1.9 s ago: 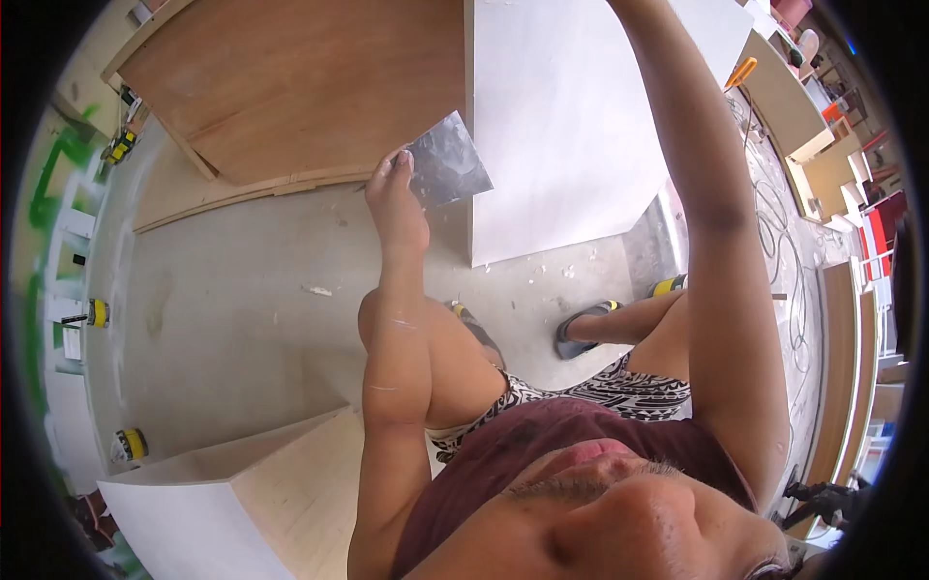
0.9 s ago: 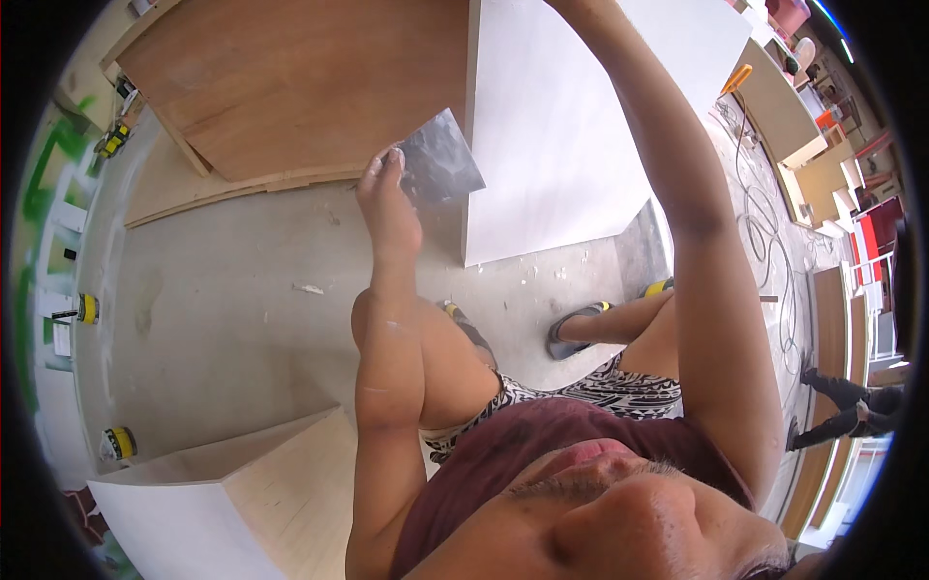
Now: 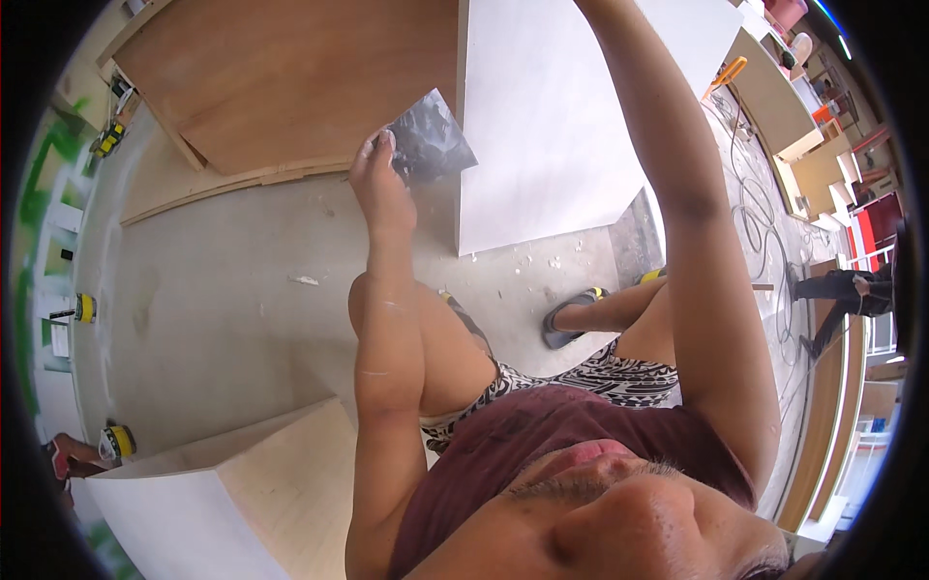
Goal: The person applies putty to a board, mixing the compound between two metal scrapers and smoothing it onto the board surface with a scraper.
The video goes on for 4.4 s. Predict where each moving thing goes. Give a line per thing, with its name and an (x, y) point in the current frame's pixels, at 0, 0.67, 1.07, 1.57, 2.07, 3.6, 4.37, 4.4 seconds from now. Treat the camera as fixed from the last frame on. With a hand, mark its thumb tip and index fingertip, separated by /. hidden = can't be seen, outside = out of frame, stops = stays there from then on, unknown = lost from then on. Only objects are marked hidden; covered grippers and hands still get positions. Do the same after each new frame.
wide metal putty scraper: (430, 139) (417, 145) (437, 137) (435, 137) (381, 136) (454, 154) (422, 142) (419, 142)
dark metal scraper with grip edge: (502, 46) (501, 48) (495, 61) (487, 76) hidden (502, 142) (513, 58) (511, 60)
left hand: (379, 133)/(393, 124) (369, 142)/(380, 132) (387, 130)/(399, 121) (383, 130)/(395, 120) (339, 142)/(343, 133) (428, 145)/(431, 132) (372, 139)/(377, 129) (371, 140)/(376, 130)
right hand: outside (522, 73)/(496, 46) outside (489, 94)/(468, 70) (544, 60)/(526, 35) (496, 132)/(495, 126) (527, 75)/(507, 51) (524, 75)/(503, 51)

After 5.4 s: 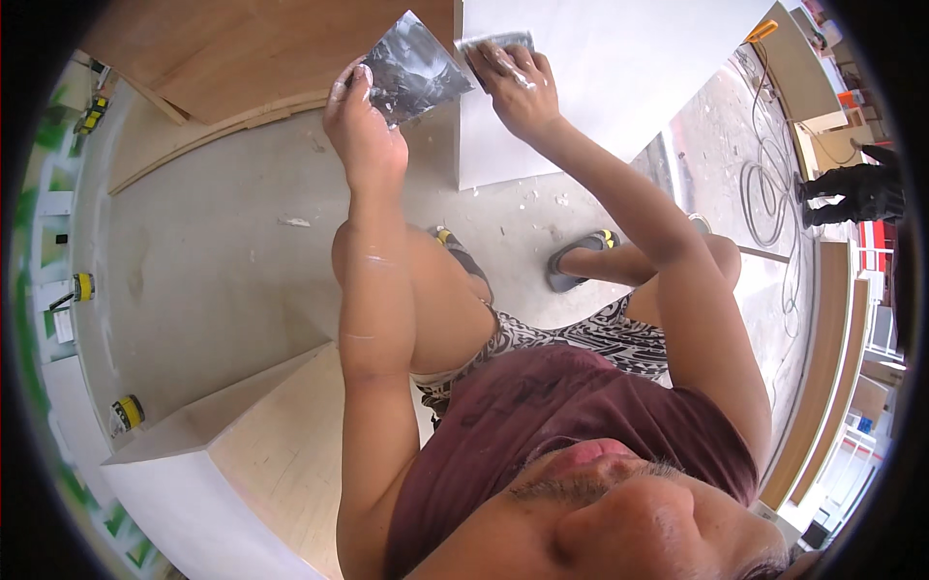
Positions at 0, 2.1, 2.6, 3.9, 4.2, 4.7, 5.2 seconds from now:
wide metal putty scraper: (412, 70) (377, 75) (627, 116) (615, 130) (612, 141) (625, 143) (605, 134)
dark metal scraper with grip edge: (495, 57) (505, 109) (687, 162) (676, 159) (690, 170) (677, 159) (664, 157)
left hand: (359, 68)/(368, 56) (345, 68)/(362, 56) (613, 86)/(607, 80) (607, 107)/(603, 102) (609, 129)/(603, 123) (623, 137)/(617, 128) (610, 130)/(592, 116)
right hand: (496, 68)/(473, 45) (515, 129)/(502, 103) (685, 161)/(699, 144) (681, 166)/(684, 149) (706, 169)/(698, 168) (694, 168)/(664, 144) (657, 179)/(666, 141)

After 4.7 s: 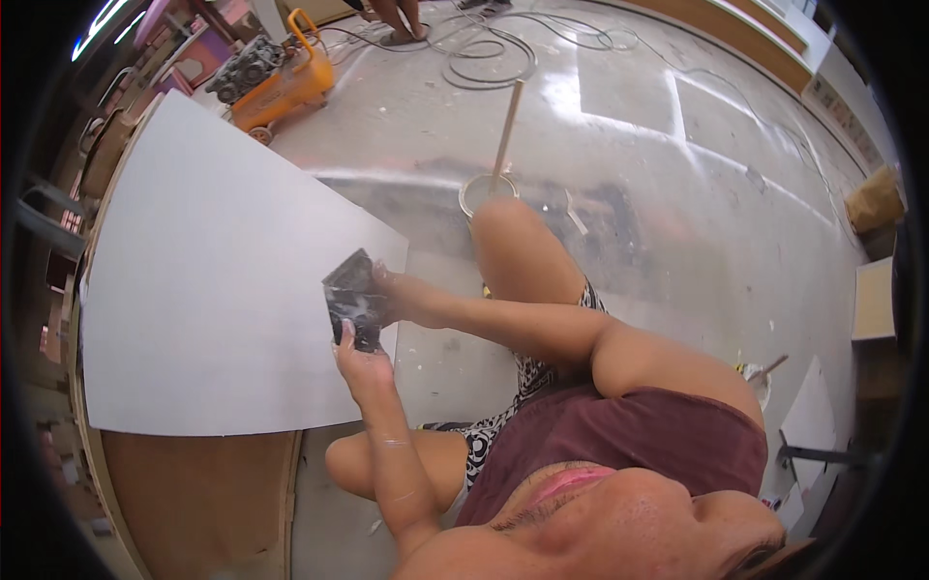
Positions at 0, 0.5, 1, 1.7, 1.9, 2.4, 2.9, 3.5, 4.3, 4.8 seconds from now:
wide metal putty scraper: (354, 312) (343, 330) (345, 328) (343, 329) (347, 331) (351, 335) (333, 339) (355, 328) stops
dark metal scraper with grip edge: (361, 283) (357, 302) (367, 299) (365, 310) (375, 319) (379, 330) (377, 288) (390, 335) stops
left hand: (344, 319)/(342, 311) (337, 333)/(329, 333) (335, 330)/(320, 328) (335, 332)/(323, 331) (337, 334)/(325, 335) (340, 339)/(327, 336) (319, 348)/(311, 345) (343, 330)/(332, 333) (347, 332)/(332, 329) (339, 335)/(323, 335)
right hand: (367, 272)/(351, 286) (375, 315)/(343, 295) (381, 317)/(358, 305) (375, 322)/(362, 306) (380, 328)/(371, 318) (380, 333)/(375, 329) (402, 293)/(364, 283) (397, 332)/(393, 327) stops

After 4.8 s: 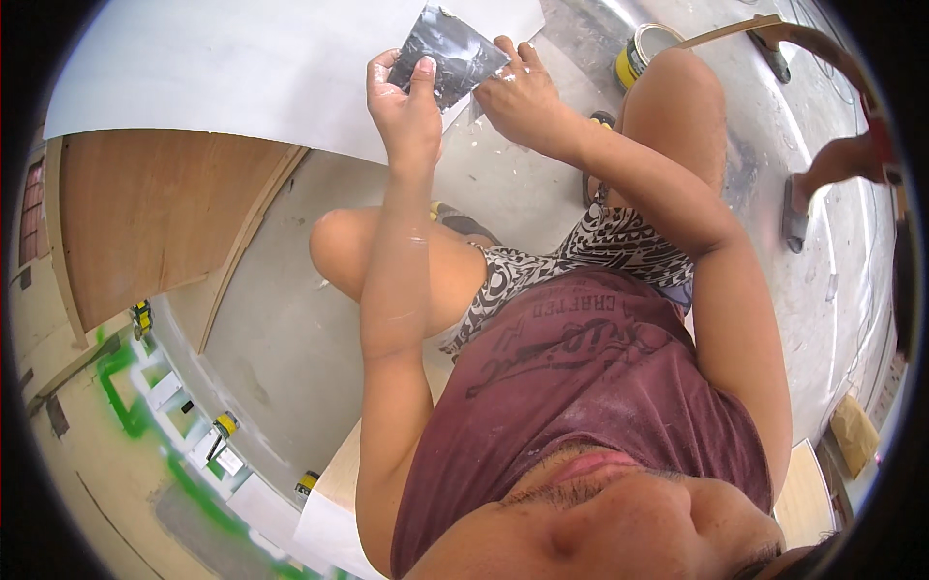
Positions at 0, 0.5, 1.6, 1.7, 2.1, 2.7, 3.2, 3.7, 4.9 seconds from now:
wide metal putty scraper: (449, 57) (433, 58) (412, 72) (376, 81) (359, 83) (382, 81) (394, 95) (417, 83) (333, 39)
dark metal scraper with grip edge: (480, 101) (480, 101) (487, 97) (487, 93) (483, 38) (490, 14) (503, 21) (551, 14) outside
left hand: (428, 60)/(405, 51) (411, 63)/(391, 56) (396, 74)/(379, 65) (358, 79)/(348, 73) (336, 89)/(333, 79) (357, 84)/(354, 73) (364, 96)/(361, 84) (383, 83)/(388, 72) (309, 47)/(325, 26)
right hand: (494, 99)/(492, 90) (493, 96)/(491, 87) (495, 97)/(496, 87) (501, 96)/(503, 90) (501, 52)/(497, 48) (518, 34)/(505, 25) (523, 33)/(512, 25) (560, 32)/(576, 7) outside

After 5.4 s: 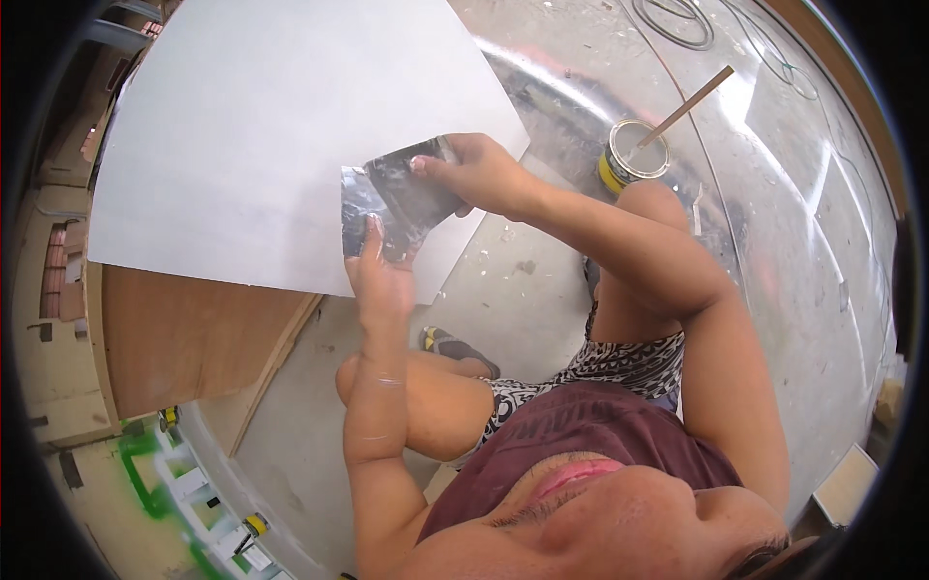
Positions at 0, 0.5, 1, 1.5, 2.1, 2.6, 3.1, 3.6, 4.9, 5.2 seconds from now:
wide metal putty scraper: (376, 217) (378, 212) (410, 226) (405, 231) (368, 241) (354, 204) (416, 202) (382, 205) (373, 219) (444, 213)
dark metal scraper with grip edge: (418, 183) (437, 161) (418, 187) (425, 144) (391, 169) (419, 163) (442, 136) (436, 157) (441, 150) (466, 106)
left hand: (370, 217)/(374, 201) (378, 215)/(376, 200) (417, 220)/(413, 207) (422, 228)/(445, 222) (362, 234)/(370, 239) (333, 223)/(342, 221) (402, 217)/(403, 233) (381, 221)/(374, 216) (351, 227)/(360, 210) (412, 218)/(423, 204)
right hand: (417, 165)/(426, 174) (436, 141)/(437, 135) (419, 168)/(413, 151) (423, 130)/(423, 121) (394, 162)/(388, 144) (428, 163)/(414, 144) (447, 118)/(446, 110) (439, 148)/(437, 139) (443, 133)/(440, 129) (467, 90)/(471, 96)

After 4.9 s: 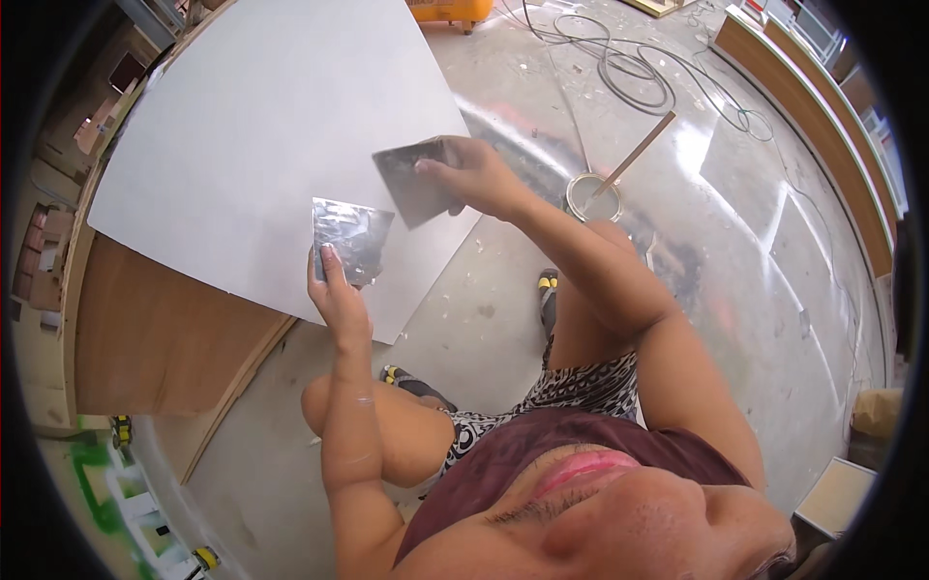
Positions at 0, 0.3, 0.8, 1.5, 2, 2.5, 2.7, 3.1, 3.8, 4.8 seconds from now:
wide metal putty scraper: (350, 241) (414, 239) (414, 245) (404, 239) (382, 228) (388, 253) (363, 270) (359, 282) (402, 273) (390, 276)
dark metal scraper with grip edge: (417, 181) (441, 145) (440, 134) (445, 162) (438, 209) (429, 184) (533, 182) (644, 191) (605, 240) (598, 302)
yellow putty can with stirring stick: (592, 202) (592, 202) (592, 202) (592, 202) (592, 202) (592, 202) (592, 202) (592, 202) (579, 208) (538, 198)
left hand: (330, 244)/(339, 232) (386, 240)/(396, 231) (396, 239)/(402, 234) (379, 238)/(398, 239) (342, 239)/(359, 233) (355, 243)/(363, 242) (320, 260)/(332, 257) (331, 263)/(338, 266) (370, 250)/(376, 254) (363, 259)/(371, 262)
right hand: (420, 165)/(417, 164) (443, 130)/(446, 137) (444, 129)/(445, 121) (447, 158)/(437, 130) (433, 192)/(416, 166) (437, 132)/(445, 109) (584, 95)/(591, 73) (651, 182)/(653, 176) (595, 215)/(592, 234) (610, 275)/(613, 279)

